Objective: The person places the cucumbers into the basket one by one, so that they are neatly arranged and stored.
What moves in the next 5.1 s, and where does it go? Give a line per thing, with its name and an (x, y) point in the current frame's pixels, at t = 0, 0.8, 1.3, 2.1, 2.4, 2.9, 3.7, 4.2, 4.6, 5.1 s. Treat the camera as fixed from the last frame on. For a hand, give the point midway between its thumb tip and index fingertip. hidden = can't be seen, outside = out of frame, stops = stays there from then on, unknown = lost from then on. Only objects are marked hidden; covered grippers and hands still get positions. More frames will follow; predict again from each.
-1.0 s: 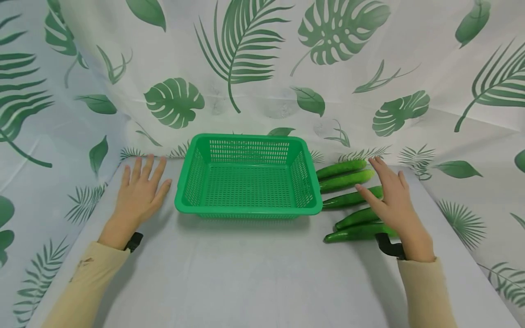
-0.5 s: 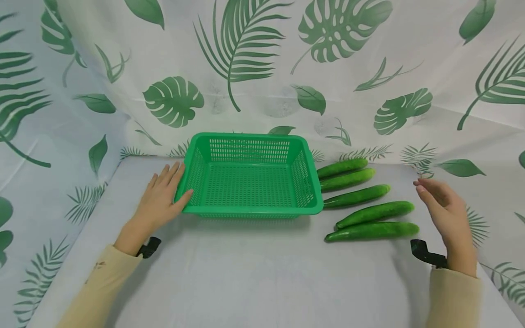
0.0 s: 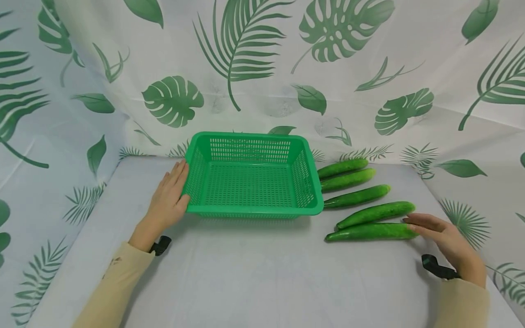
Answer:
green cucumber: (372, 231) (375, 231) (384, 226) (382, 181) (364, 156) (306, 122) (251, 142) (249, 153) (248, 159) (248, 164)
right hand: (417, 221) (413, 230) (429, 228) (431, 192) (414, 168) (354, 127) (289, 139) (282, 148) (287, 154) (286, 151)

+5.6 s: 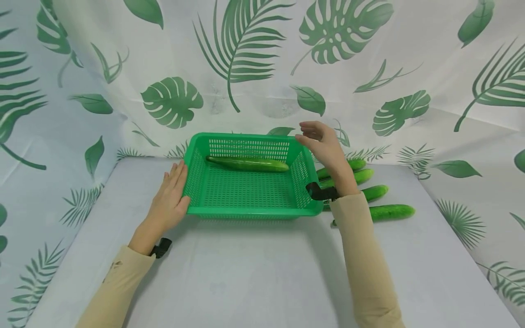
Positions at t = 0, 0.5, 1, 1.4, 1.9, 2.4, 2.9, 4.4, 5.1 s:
green cucumber: (375, 213) (375, 213) (375, 213) (372, 214) (375, 214) (370, 214) (370, 214) (384, 170) (327, 126)
right hand: (308, 131) (381, 147) (416, 178) (412, 198) (405, 204) (401, 212) (401, 215) (425, 179) (368, 129)

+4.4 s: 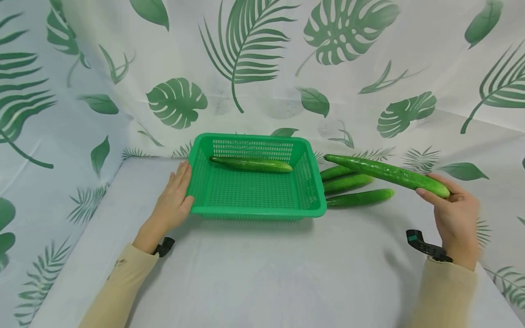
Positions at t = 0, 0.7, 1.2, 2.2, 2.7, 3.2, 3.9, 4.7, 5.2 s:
green cucumber: (388, 172) (331, 127) (277, 123) (253, 163) (250, 172) stops
right hand: (430, 182) (373, 131) (317, 122) (284, 155) (287, 167) (288, 168) (314, 149) (405, 162) (389, 184)

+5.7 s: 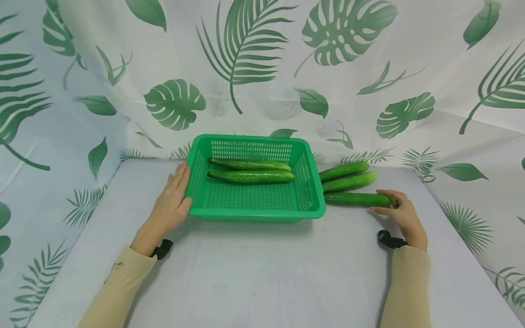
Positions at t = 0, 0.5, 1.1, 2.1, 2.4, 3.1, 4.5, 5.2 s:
dark green cucumber: (358, 199) (361, 203) (370, 204) (391, 185) (382, 170) (315, 145) (250, 187) (249, 190)
right hand: (382, 199) (387, 206) (407, 207) (437, 194) (430, 179) (364, 154) (287, 182) (290, 180)

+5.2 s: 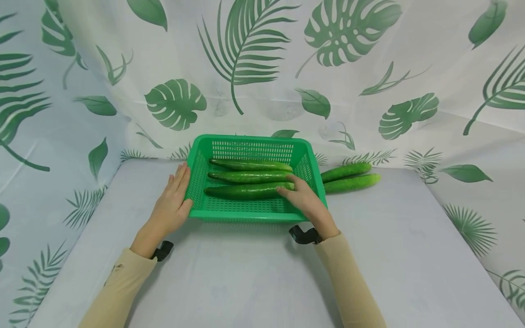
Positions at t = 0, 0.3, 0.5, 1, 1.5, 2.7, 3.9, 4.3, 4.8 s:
light green cucumber: (351, 183) (351, 183) (351, 183) (351, 183) (351, 183) (352, 192) (360, 204) (365, 200) (379, 192)
right hand: (291, 181) (289, 177) (296, 171) (349, 148) (385, 137) (382, 192) (392, 210) (402, 206) (421, 201)

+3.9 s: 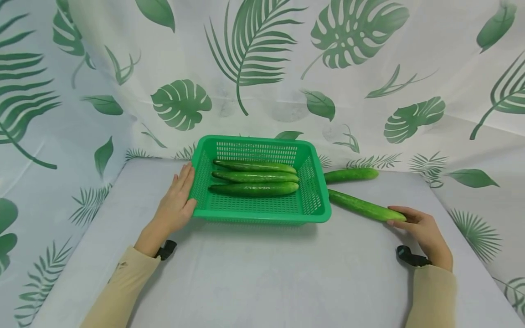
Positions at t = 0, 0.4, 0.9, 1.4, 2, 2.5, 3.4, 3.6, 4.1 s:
light green cucumber: (363, 207) (369, 203) (384, 195) (383, 170) (339, 141) (284, 148) (261, 191) (260, 193) (256, 195)
right hand: (396, 213) (406, 209) (426, 204) (431, 182) (393, 149) (336, 153) (299, 187) (299, 188) (298, 193)

